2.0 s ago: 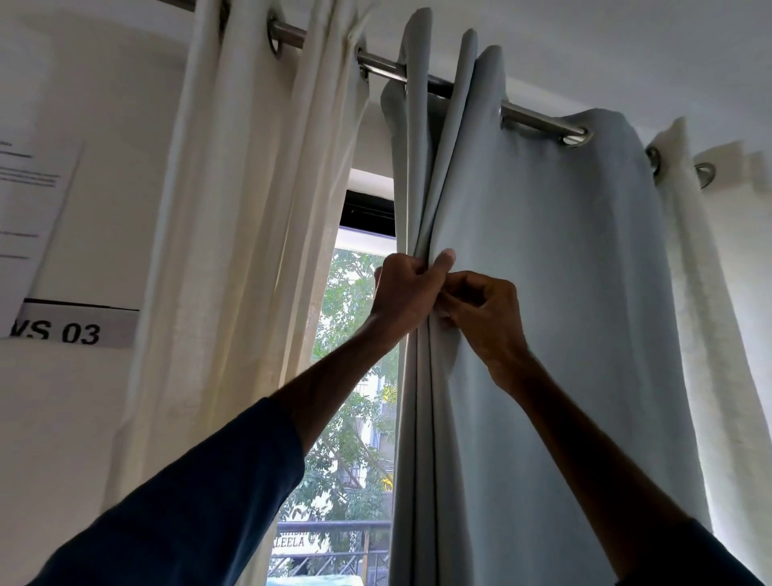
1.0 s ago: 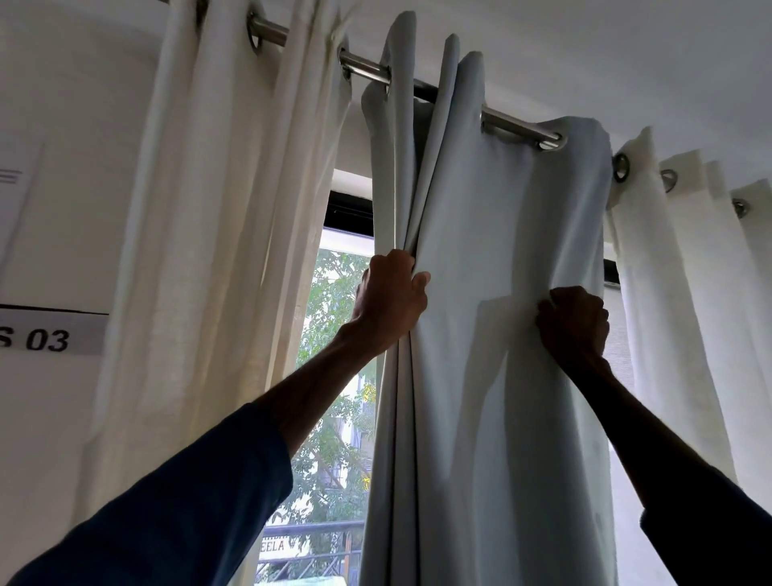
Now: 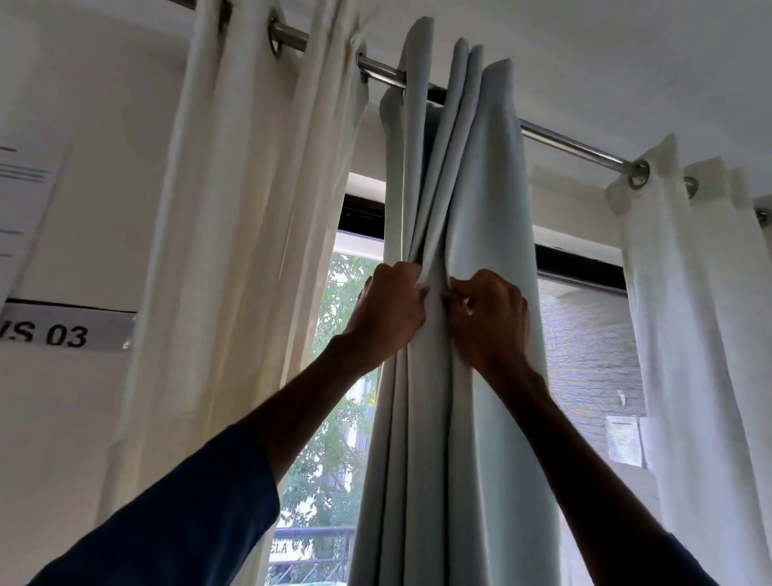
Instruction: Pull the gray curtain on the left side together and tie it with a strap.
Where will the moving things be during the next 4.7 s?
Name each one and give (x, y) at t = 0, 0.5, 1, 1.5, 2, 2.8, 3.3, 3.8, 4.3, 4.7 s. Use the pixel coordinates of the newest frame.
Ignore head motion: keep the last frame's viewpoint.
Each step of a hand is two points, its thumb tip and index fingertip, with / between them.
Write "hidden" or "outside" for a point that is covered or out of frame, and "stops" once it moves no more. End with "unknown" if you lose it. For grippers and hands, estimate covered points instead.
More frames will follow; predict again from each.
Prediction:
gray curtain: (456, 320) (462, 325) (466, 329) (463, 324) (453, 327) (454, 336) (462, 347) (438, 360) (434, 369) (445, 379)
left hand: (425, 284)/(410, 293) (432, 311)/(430, 280) (435, 302)/(410, 321) (443, 283)/(421, 301) (447, 289)/(409, 311) (451, 303)/(422, 304) (451, 321)/(419, 313) (444, 316)/(428, 319) (454, 320)/(432, 313) (465, 318)/(443, 310)
right hand: (453, 284)/(457, 297) (447, 300)/(446, 305) (437, 310)/(444, 287) (454, 317)/(452, 306) (485, 320)/(481, 327) (455, 308)/(486, 307) (527, 337)/(532, 327) (449, 337)/(441, 299) (446, 368)/(440, 351) (479, 332)/(451, 335)

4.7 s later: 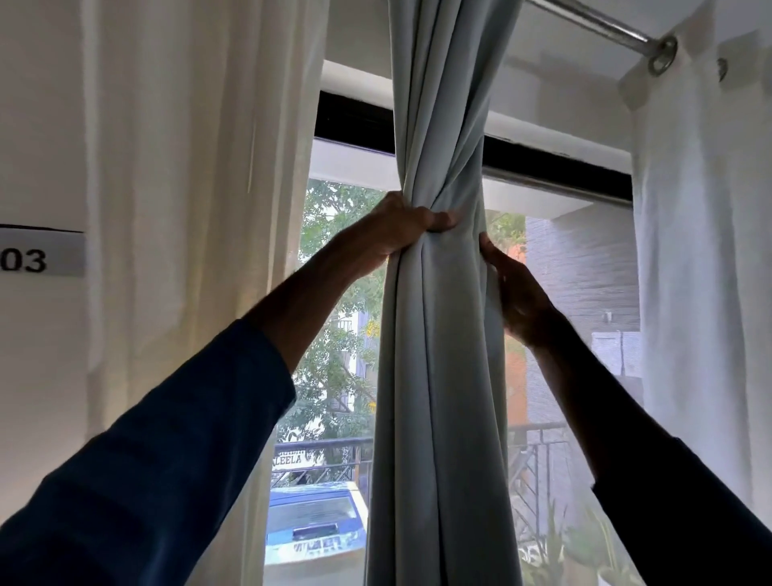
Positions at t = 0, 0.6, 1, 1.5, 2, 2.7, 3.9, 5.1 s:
gray curtain: (442, 290) (436, 444) (444, 577) outside outside outside outside outside
left hand: (464, 222)/(438, 218) (441, 286)/(402, 258) (450, 386)/(421, 381) (483, 460)/(446, 463) outside outside outside outside
right hand: (478, 238)/(448, 245) (447, 326)/(456, 322) (460, 436)/(454, 416) (450, 565)/(456, 498) outside outside outside outside

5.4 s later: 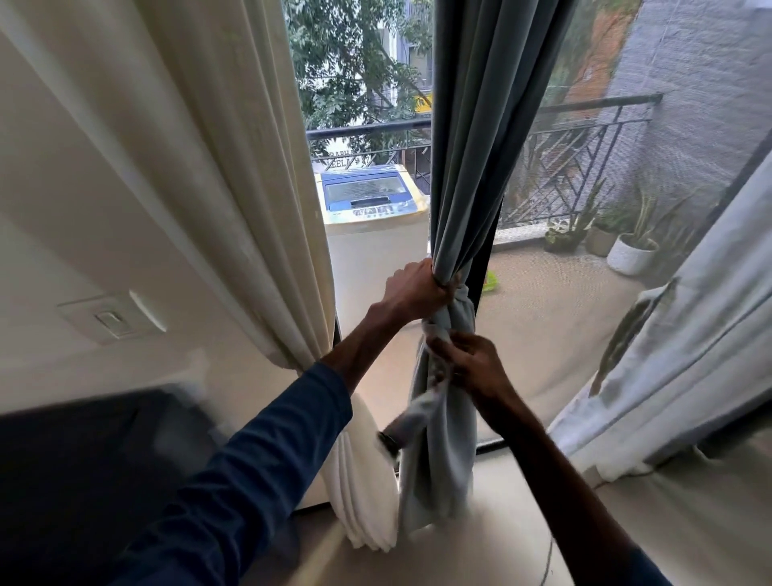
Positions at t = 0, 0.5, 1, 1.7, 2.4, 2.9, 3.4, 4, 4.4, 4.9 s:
gray fabric strap: (422, 405) (469, 343) (441, 360) (465, 349) (445, 338) (441, 342) (438, 346) (445, 352) (446, 334) (453, 336)
left hand: (458, 275)/(439, 272) (467, 304)/(466, 298) (460, 327)/(453, 311) (453, 325)/(444, 300) (453, 315)/(452, 290) unknown
right hand: (429, 341)/(426, 348) (507, 338)/(507, 337) (445, 333)/(433, 345) (478, 335)/(503, 335) (473, 311)/(468, 297) unknown

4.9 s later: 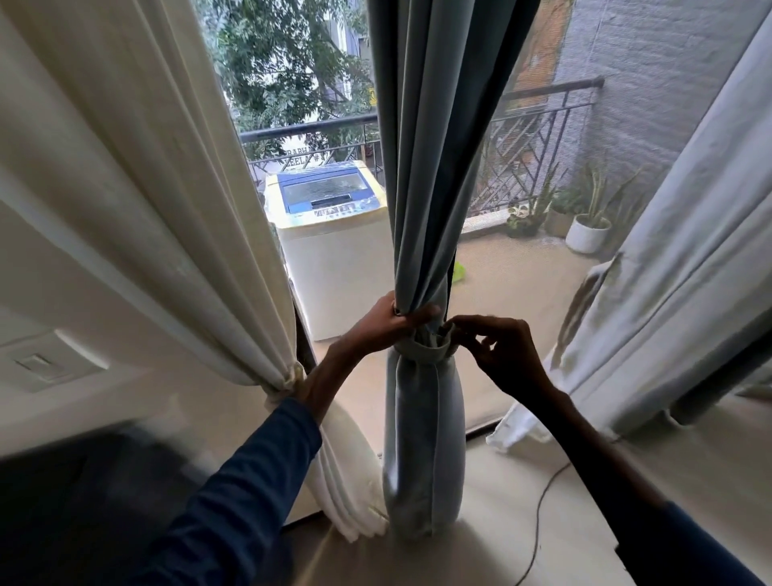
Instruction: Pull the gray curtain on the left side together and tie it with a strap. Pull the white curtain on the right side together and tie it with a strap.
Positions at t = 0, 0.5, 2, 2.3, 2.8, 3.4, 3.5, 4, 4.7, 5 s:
gray curtain: (428, 236) (423, 237) (426, 247) (428, 244) (431, 238) (441, 246) (445, 247) (447, 259) hidden hidden
gray fabric strap: (426, 348) (415, 351) (431, 349) (434, 355) (437, 357) (432, 345) (433, 345) (441, 354) (462, 347) (462, 347)
left hand: (442, 310)/(433, 296) (432, 313)/(433, 303) (433, 340)/(412, 316) (441, 326)/(420, 323) (443, 327)/(424, 321) (452, 349)/(422, 325) (449, 359)/(416, 340) (471, 364)/(442, 423) (669, 310)/(656, 313) outside
right hand: (456, 333)/(451, 323) (443, 351)/(436, 324) (437, 359)/(430, 351) (434, 387)/(430, 377) (454, 352)/(443, 353) (458, 361)/(449, 352) (462, 362)/(453, 354) (516, 380)/(499, 378) (699, 281)/(675, 282) outside

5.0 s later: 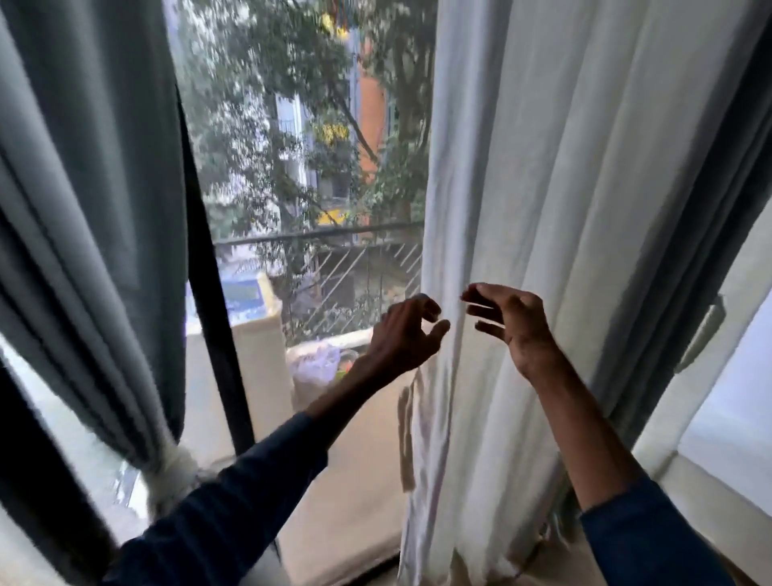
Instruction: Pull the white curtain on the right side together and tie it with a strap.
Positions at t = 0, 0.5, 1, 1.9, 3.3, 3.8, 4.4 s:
white sheer curtain: (537, 254) (537, 254) outside outside outside outside outside
left hand: (446, 326)/(436, 317) (517, 39)/outside outside outside outside outside outside
right hand: (483, 288)/(468, 290) (552, 14)/(567, 6) outside outside outside outside outside

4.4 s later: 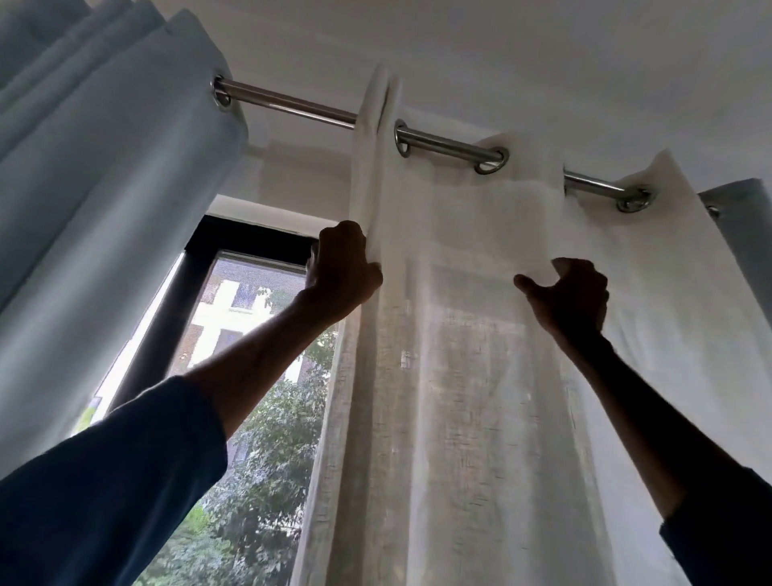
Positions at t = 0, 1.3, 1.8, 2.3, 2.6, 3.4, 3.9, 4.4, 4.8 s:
white sheer curtain: (519, 350) (483, 347) (488, 346) (484, 341) (466, 344) (405, 343) (414, 349) (410, 349) (417, 345)
left hand: (374, 267)/(359, 258) (368, 255)/(370, 260) (394, 249)/(364, 268) (386, 261)/(354, 277) (383, 262)/(350, 279) (374, 276)/(337, 279) (392, 273)/(390, 265) (411, 265)/(377, 300) (382, 273)/(353, 298)
right hand: (519, 277)/(549, 270) (383, 258)/(388, 262) (379, 293)/(365, 290) (486, 273)/(565, 290) (501, 276)/(506, 297) (388, 280)/(398, 303) (401, 291)/(396, 294) (382, 302)/(378, 302) (448, 291)/(480, 312)

